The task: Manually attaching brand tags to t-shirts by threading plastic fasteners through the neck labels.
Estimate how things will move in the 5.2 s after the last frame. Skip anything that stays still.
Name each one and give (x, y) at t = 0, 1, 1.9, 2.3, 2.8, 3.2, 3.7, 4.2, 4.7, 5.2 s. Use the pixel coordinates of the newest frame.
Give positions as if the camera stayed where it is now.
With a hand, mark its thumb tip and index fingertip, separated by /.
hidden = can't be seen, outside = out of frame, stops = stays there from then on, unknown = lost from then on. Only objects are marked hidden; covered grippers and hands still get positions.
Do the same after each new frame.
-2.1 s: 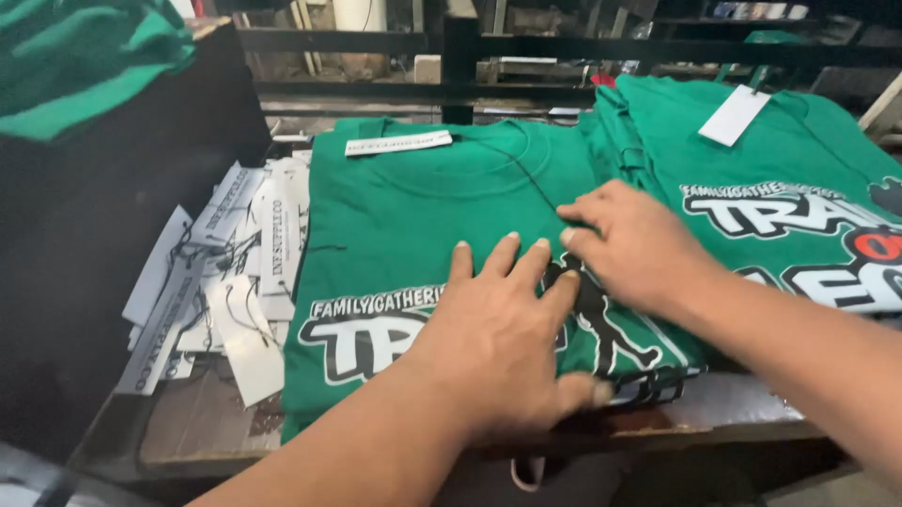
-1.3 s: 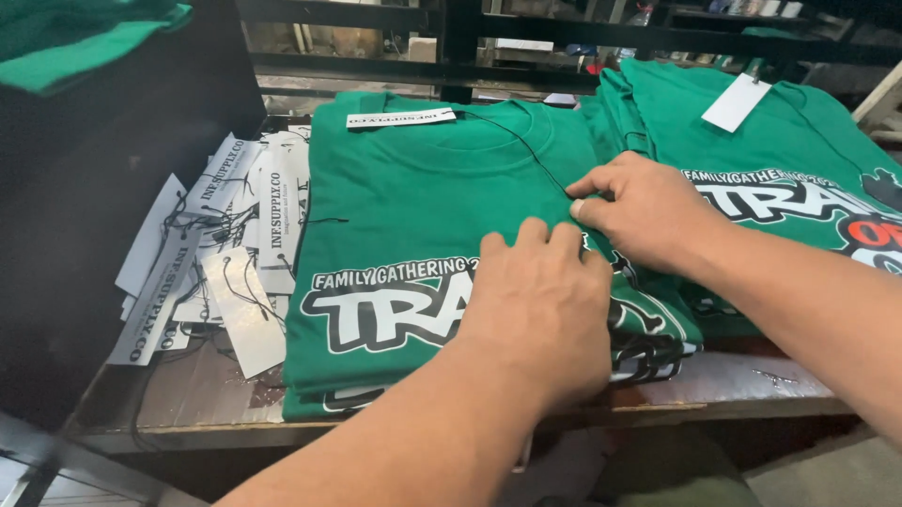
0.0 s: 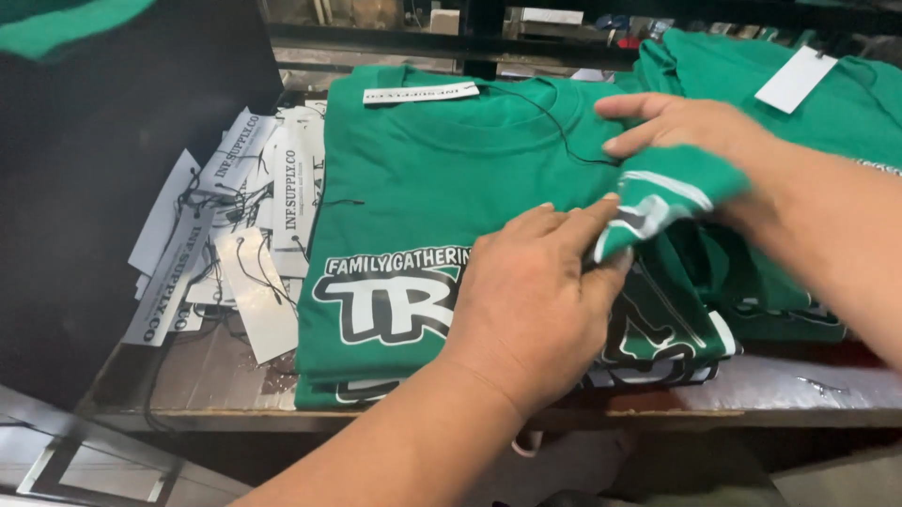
folded green printed t-shirt with tag: (493, 218) (495, 220) (509, 209) (492, 212) (512, 209) (521, 200) (515, 197) (624, 185) (630, 174) (807, 134)
left hand: (623, 255)/(611, 198) (659, 273)/(626, 285) (507, 326)/(537, 253) (516, 330)/(507, 223) (529, 308)/(538, 232) (526, 328)/(534, 222) (493, 311)/(538, 216) (666, 329)/(660, 206) (744, 237)/(742, 197) outside
right hand: (612, 153)/(598, 109) (572, 172)/(576, 129) (596, 152)/(585, 94) (588, 158)/(578, 115) (608, 148)/(591, 82) (613, 133)/(593, 66) (610, 136)/(608, 62) (692, 91)/(681, 24) (706, 91)/(697, 23) (880, 44)/outside

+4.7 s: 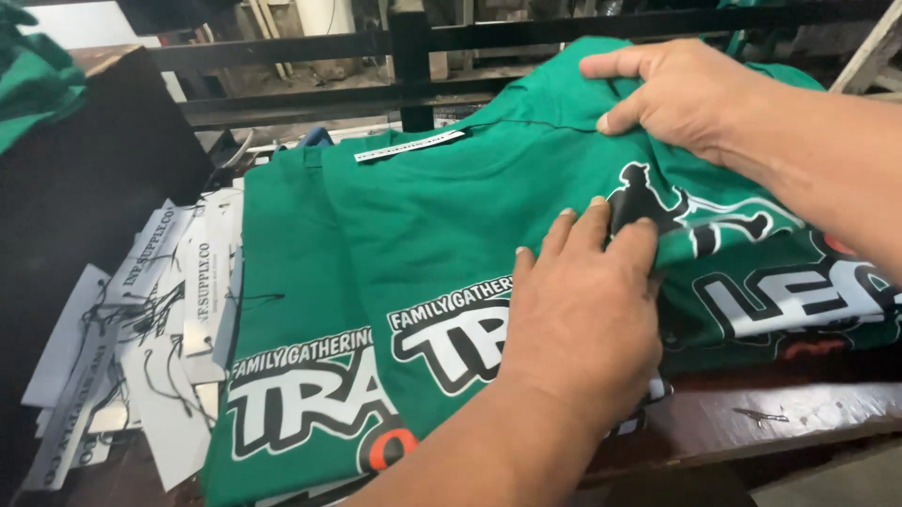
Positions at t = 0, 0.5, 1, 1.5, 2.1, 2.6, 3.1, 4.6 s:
folded green printed t-shirt with tag: (536, 225) (803, 104) (887, 137) (872, 165) (838, 162) (769, 160) (511, 148) (511, 148)
left hand: (647, 280)/(641, 238) (832, 230)/(820, 169) outside (835, 162)/(772, 99) (722, 158)/(676, 89) (688, 180)/(663, 121) (435, 232)/(395, 184) (228, 279)/(167, 285)
right hand: (600, 129)/(581, 65) (753, 65)/outside (883, 90)/(893, 21) (852, 146)/(851, 86) (817, 108)/(818, 65) (747, 119)/(764, 84) (682, 84)/(712, 20) (428, 227)/(433, 174)

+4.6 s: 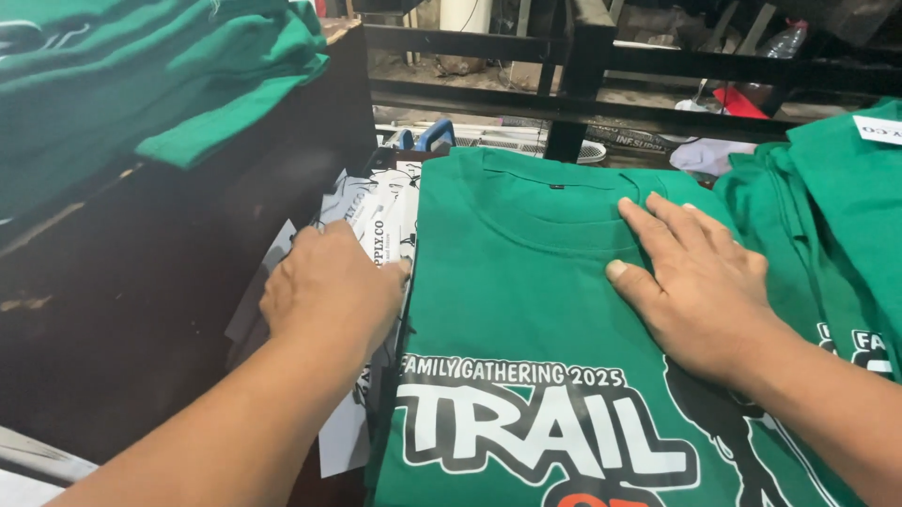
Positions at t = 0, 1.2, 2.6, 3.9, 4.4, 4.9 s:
white brand tag with black string: hidden (337, 209) (338, 167) (421, 244) hidden hidden
left hand: (406, 260)/(345, 248) (342, 227)/(346, 226) (338, 190)/(362, 191) (402, 239)/(355, 197) (505, 278)/(497, 258) (382, 249)/(383, 255)
right hand: (616, 260)/(625, 204) (615, 259)/(625, 202) (450, 284)/(434, 247) (589, 218)/(571, 211) (619, 212)/(604, 198) (612, 213)/(603, 204)

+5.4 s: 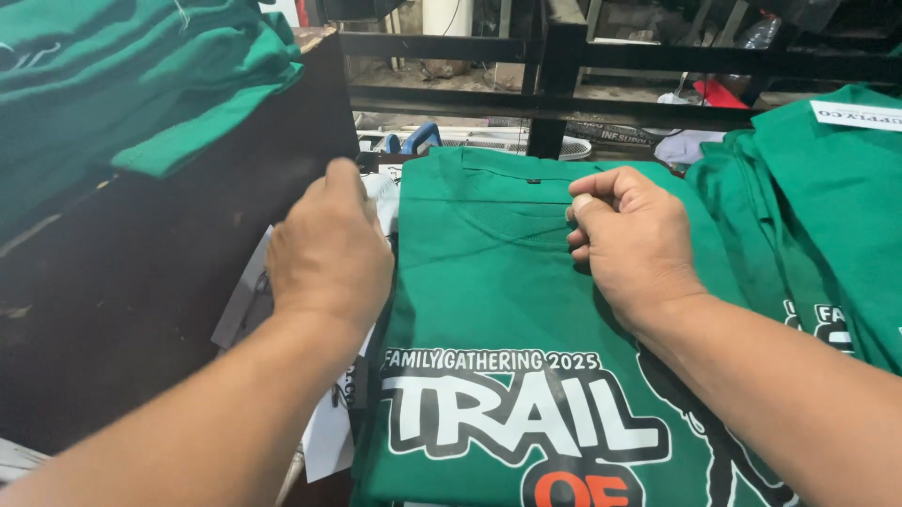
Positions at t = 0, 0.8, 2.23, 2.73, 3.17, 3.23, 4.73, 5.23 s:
left hand: (356, 207)/(356, 209) (552, 222)/(556, 223) (517, 209)/(510, 213) (510, 206)/(505, 205) (509, 195)/(506, 195) (506, 191)/(505, 192) (497, 197)/(504, 198) (516, 177)/(509, 182)
right hand: (586, 204)/(573, 196) (582, 211)/(581, 198) (548, 234)/(541, 203) unknown

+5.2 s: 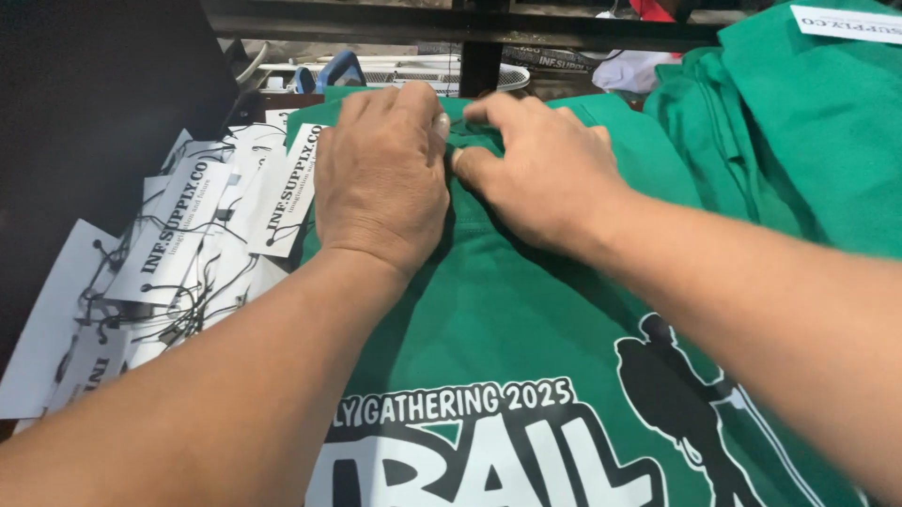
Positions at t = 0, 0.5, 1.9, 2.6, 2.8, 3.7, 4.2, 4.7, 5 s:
left hand: (436, 126)/(427, 132) (437, 123)/(424, 148) (434, 132)/(424, 142) (435, 124)/(433, 150) (431, 122)/(432, 148) (435, 116)/(441, 131) (431, 119)/(434, 134) (430, 118)/(428, 136) (435, 137)/(441, 141)
right hand: (461, 155)/(467, 114) (455, 135)/(449, 138) (511, 141)/(476, 136) (471, 129)/(458, 134) (457, 132)/(457, 139) (493, 122)/(487, 123) (502, 136)/(479, 142) (480, 148)/(472, 139) (486, 149)/(474, 139)

